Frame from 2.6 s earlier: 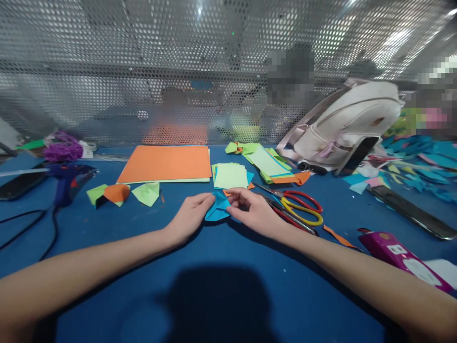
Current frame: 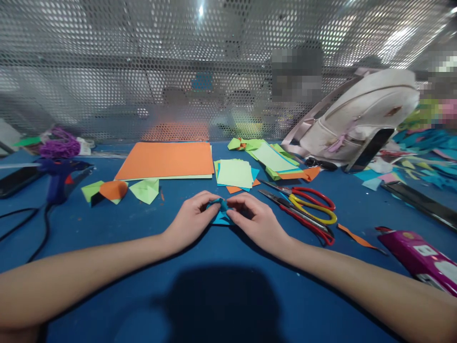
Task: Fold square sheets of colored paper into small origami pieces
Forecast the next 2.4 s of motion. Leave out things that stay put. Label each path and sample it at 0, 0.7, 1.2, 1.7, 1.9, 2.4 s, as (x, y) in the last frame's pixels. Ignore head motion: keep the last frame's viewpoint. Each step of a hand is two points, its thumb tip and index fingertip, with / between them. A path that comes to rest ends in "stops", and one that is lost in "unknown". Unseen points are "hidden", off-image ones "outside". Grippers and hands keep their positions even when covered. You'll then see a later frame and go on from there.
right hand: (229, 211)/(226, 205) (231, 214)/(219, 202) (228, 211)/(226, 213) (233, 209)/(235, 216) (231, 208)/(227, 213) (231, 207)/(221, 210)

